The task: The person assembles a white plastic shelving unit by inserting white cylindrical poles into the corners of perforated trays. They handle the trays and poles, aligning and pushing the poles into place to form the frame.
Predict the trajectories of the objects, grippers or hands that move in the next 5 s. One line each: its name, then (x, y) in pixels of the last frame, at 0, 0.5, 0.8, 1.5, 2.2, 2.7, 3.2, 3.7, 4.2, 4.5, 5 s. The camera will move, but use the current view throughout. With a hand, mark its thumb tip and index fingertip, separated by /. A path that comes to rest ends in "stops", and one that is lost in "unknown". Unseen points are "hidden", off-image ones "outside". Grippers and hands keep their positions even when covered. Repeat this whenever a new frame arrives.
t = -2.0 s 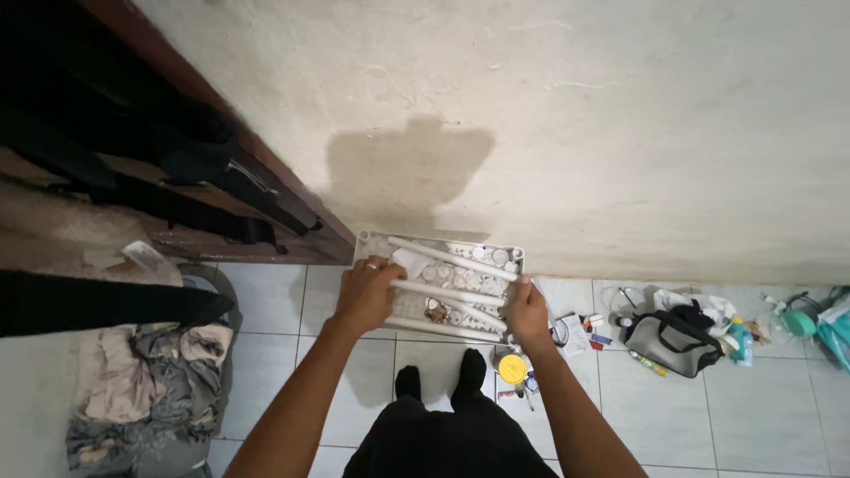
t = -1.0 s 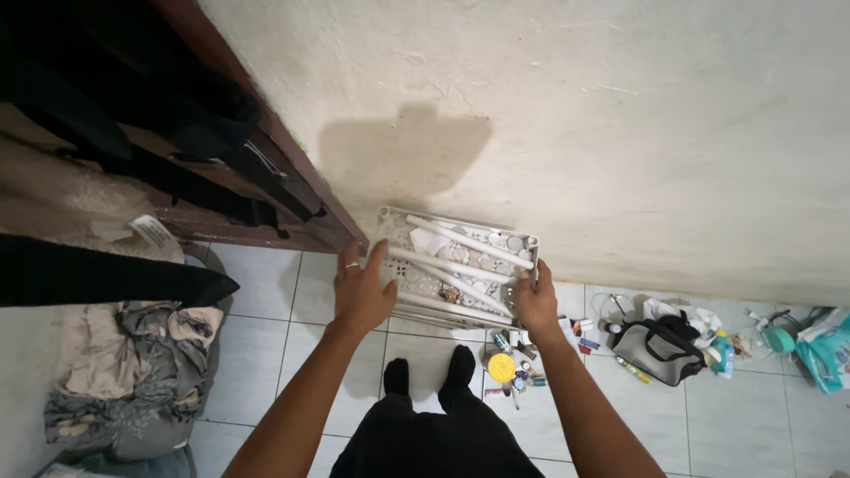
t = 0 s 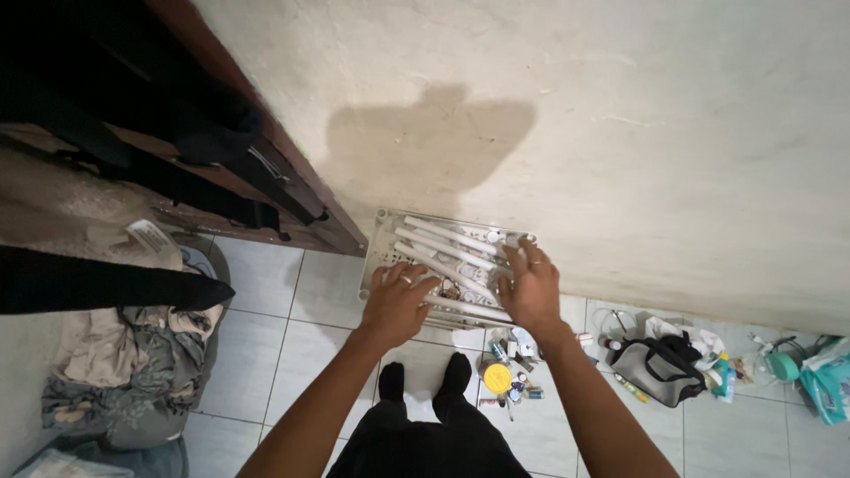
bunch of white plastic poles: (453, 266) (451, 265) (449, 267) (467, 268) (468, 297) (464, 377) outside outside outside outside outside
left hand: (428, 307)/(438, 280) (424, 298)/(439, 266) (420, 298)/(432, 278) (420, 286)/(423, 283) (453, 305)/(458, 289) (464, 365)/(471, 339) (505, 461)/(525, 437) outside outside outside outside
right hand: (503, 278)/(507, 247) (497, 282)/(496, 254) (496, 285)/(496, 259) (514, 278)/(513, 264) (483, 341)/(483, 323) (458, 391)/(470, 368) outside/(515, 448) outside outside outside outside

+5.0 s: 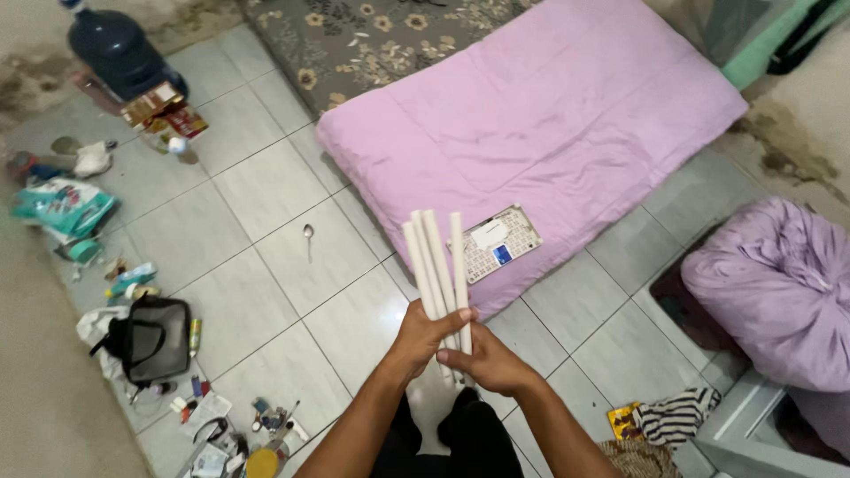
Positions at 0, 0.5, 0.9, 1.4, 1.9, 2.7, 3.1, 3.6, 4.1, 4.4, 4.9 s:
bunch of white plastic poles: (441, 295) (434, 279) (428, 259) (430, 268) (469, 264) (472, 261) (469, 260) (467, 259) (458, 275) stops
left hand: (467, 312)/(467, 302) (462, 269)/(463, 269) (456, 230)/(456, 227) (448, 208)/(448, 207) (436, 218)/(427, 184) (426, 226)/(425, 216) (425, 227)/(423, 212) (424, 227)/(420, 210) (426, 230)/(418, 207) (425, 228)/(416, 202) (415, 247)/(392, 218)
right hand: (437, 354)/(435, 326) (482, 297)/(455, 307) (477, 273)/(469, 257) (463, 236)/(451, 207) (482, 209)/(472, 203) (471, 201)/(459, 196) (466, 206)/(455, 195) (466, 209)/(456, 194) (465, 207)/(458, 187) (465, 204)/(460, 180) (457, 207)/(450, 176)

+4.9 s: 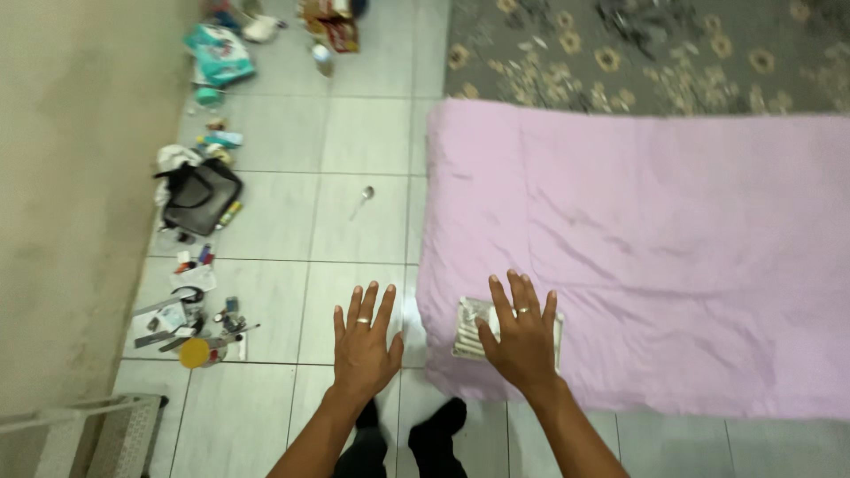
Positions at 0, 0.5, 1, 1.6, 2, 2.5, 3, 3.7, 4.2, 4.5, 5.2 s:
white perforated plastic shelving unit: (73, 441) (73, 441) (73, 441) (73, 441) (73, 441) (73, 441) (73, 441) outside outside outside outside
left hand: (397, 336)/(389, 287) (317, 438)/(278, 397) outside outside outside outside outside outside outside outside outside
right hand: (480, 322)/(495, 280) (401, 383)/(401, 333) outside outside outside outside outside outside outside outside outside

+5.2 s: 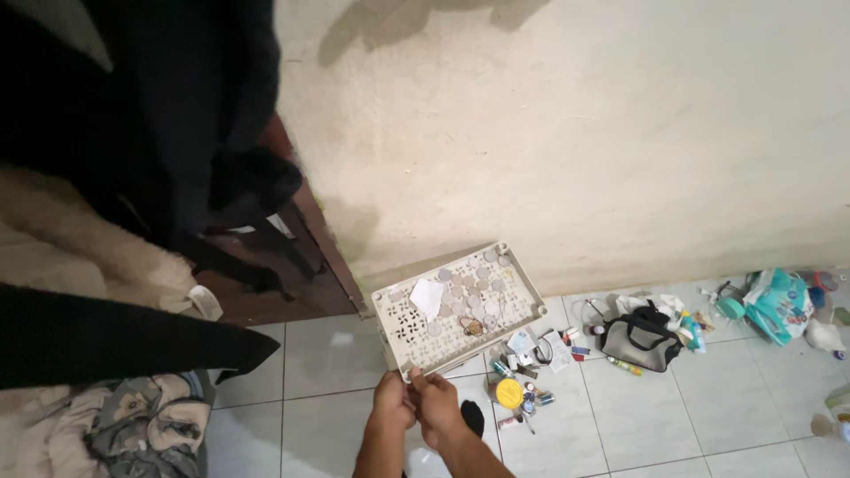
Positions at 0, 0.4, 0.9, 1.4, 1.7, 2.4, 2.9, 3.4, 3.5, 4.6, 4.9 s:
white perforated plastic shelving unit: (458, 311) (484, 339) (480, 335) (485, 331) (483, 325) (483, 327) (482, 325) (482, 324) (482, 326) (491, 321) (494, 325)
left hand: (405, 358)/(417, 354) (404, 365)/(415, 365) (401, 362)/(410, 362) (404, 361)/(413, 361) (405, 361)/(415, 370) (416, 362)/(424, 364) (408, 360)/(418, 366) (408, 356)/(420, 370) (407, 359)/(419, 371) (411, 363)/(426, 372) (412, 359)/(428, 367)

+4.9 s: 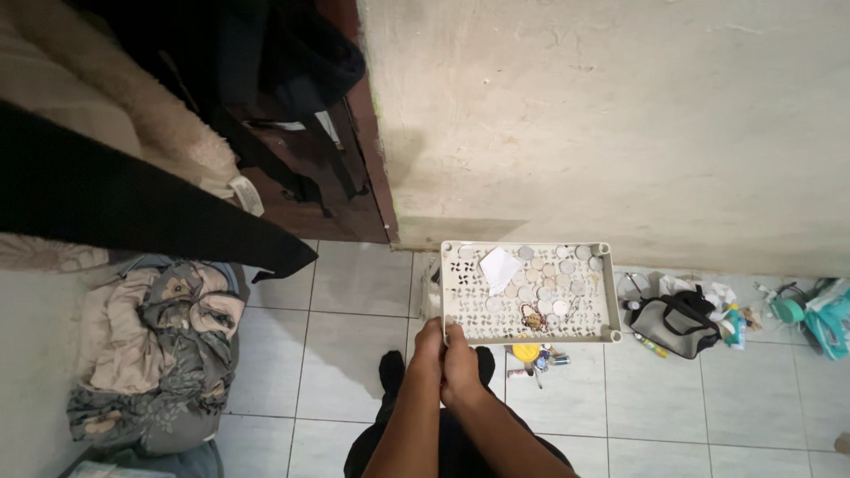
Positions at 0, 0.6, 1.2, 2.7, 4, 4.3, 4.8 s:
white perforated plastic shelving unit: (527, 292) (521, 292) (518, 289) (493, 290) (475, 288) (470, 291) (464, 295)
left hand: (439, 314)/(453, 323) (442, 314)/(457, 324) (440, 299)/(432, 280) (590, 352)/(629, 321) (559, 358)/(562, 336) (557, 354)/(555, 339) (567, 338)/(557, 331)
right hand: (453, 325)/(435, 335) (449, 329)/(438, 335) (460, 329)/(447, 348) (568, 351)/(566, 333) (552, 323)/(528, 320) (545, 323)/(525, 319) (537, 323)/(522, 315)

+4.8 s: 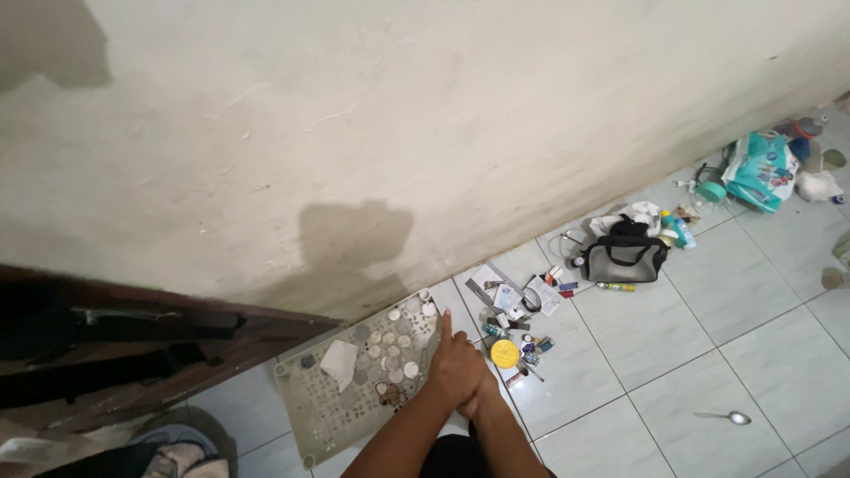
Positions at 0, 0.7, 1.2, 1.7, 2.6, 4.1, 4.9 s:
white perforated plastic shelving unit: (365, 376) (369, 362) (367, 362) (382, 359) (368, 365) (371, 373) (368, 366)
left hand: (472, 368)/(464, 364) (472, 368)/(465, 368) (468, 374)/(462, 371) (476, 369)/(483, 335) (441, 384)/(456, 381) (483, 381)/(467, 359) (452, 411)/(441, 408)
right hand: (456, 356)/(442, 354) (470, 349)/(454, 349) (467, 349)/(445, 353) (484, 339)/(453, 356) (449, 342)/(456, 359) (451, 358)/(452, 377) (442, 362)/(448, 381)

